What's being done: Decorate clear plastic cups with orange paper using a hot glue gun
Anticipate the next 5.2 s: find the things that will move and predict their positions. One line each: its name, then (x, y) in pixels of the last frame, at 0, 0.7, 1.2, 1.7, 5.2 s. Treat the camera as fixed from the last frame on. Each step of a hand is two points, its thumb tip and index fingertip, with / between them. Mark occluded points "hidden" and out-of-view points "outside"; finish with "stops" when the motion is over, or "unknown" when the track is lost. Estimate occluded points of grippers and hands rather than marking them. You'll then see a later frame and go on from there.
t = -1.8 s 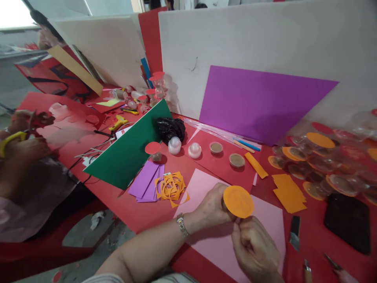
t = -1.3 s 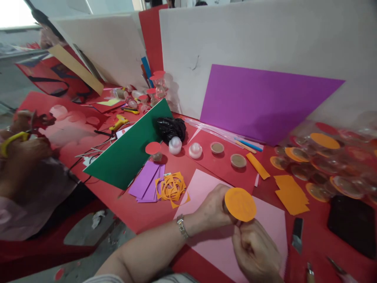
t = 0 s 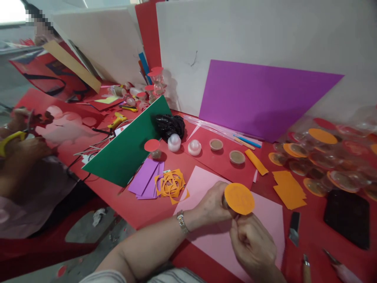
right hand: (234, 219)/(240, 245) (234, 219)/(240, 246) (233, 218)/(240, 245) (239, 223)/(246, 247) (237, 218)/(245, 189)

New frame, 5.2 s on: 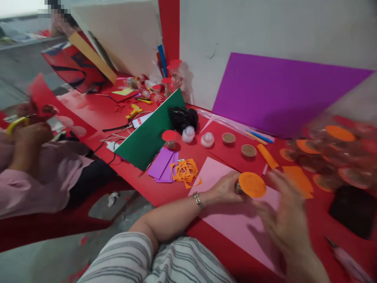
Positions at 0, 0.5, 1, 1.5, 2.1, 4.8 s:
left hand: (250, 203)/(247, 187) (247, 198)/(251, 187) (252, 200)/(249, 187) (251, 199)/(244, 184) (251, 203)/(244, 186) (193, 137)/(193, 127)
right hand: (249, 198)/(258, 175) (241, 193)/(242, 173) (237, 194)/(248, 170) (236, 191)/(247, 176) (239, 194)/(252, 181) unknown

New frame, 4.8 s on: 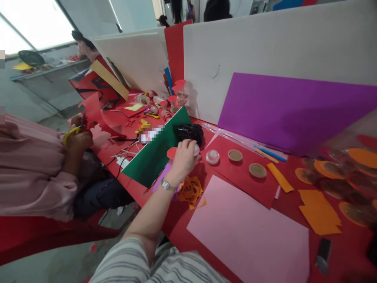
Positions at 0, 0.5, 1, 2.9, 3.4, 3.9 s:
clear plastic dome cup: (195, 149) (194, 149) (197, 146) (241, 221) (242, 222) (245, 224)
left hand: (197, 155)/(198, 145) (193, 147)/(192, 145) (195, 149)/(197, 141) (243, 234)/(240, 216) (246, 238)/(241, 214) (245, 234)/(244, 218)

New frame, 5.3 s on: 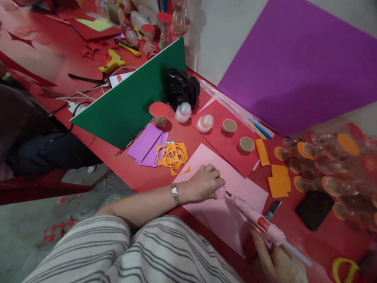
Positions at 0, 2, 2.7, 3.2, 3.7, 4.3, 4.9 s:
pink hot glue gun: (259, 222) (259, 220) (255, 217) (255, 214) (252, 209) (250, 205) (247, 203)
right hand: (253, 233)/(252, 229) (264, 237)/(253, 231) (255, 232)/(255, 231) (251, 228)/(251, 229) (255, 224)/(254, 225) (253, 219)/(253, 222) (254, 218)/(250, 220)

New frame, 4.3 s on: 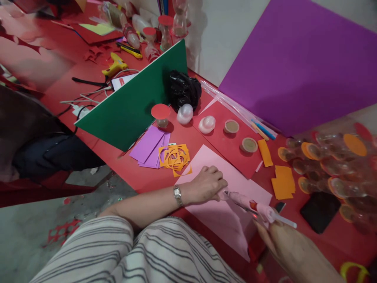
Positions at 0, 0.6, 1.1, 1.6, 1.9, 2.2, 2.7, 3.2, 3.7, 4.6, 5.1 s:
clear plastic dome cup: (223, 193) (223, 194) (223, 194) (222, 194) (223, 194) (222, 195) (222, 195) (222, 196) (224, 194) (222, 193) (226, 182)
pink hot glue gun: (253, 207) (250, 205) (250, 206) (248, 207) (247, 208) (248, 208) (247, 210) (248, 209) (248, 210) (263, 215) (264, 213)
left hand: (220, 202)/(223, 187) (221, 202)/(223, 188) (221, 202)/(222, 189) (221, 195)/(225, 191) (221, 200)/(222, 189) (221, 203)/(222, 188) (222, 202)/(221, 189) (221, 201)/(224, 190) (221, 198)/(231, 189) (221, 199)/(225, 190) (231, 194)/(235, 178)

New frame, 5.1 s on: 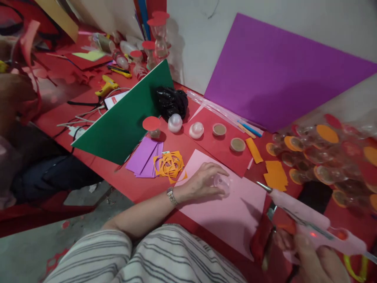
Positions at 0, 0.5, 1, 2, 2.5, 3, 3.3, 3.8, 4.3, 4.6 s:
clear plastic dome cup: (221, 183) (227, 176) (235, 184) (248, 191) (247, 195) (246, 192) (242, 190) (246, 184) (241, 186) (241, 186)
pink hot glue gun: (260, 209) (260, 207) (260, 204) (262, 205) (256, 206) (256, 205) (256, 205) (259, 200) (252, 199) (252, 199)
left hand: (226, 194)/(228, 178) (236, 193)/(232, 170) (248, 202)/(241, 179) (259, 209)/(253, 187) (263, 215)/(258, 189) (252, 203)/(253, 188) (257, 210)/(253, 188) (255, 200)/(252, 178) (255, 204)/(255, 184) (255, 204)/(253, 183)

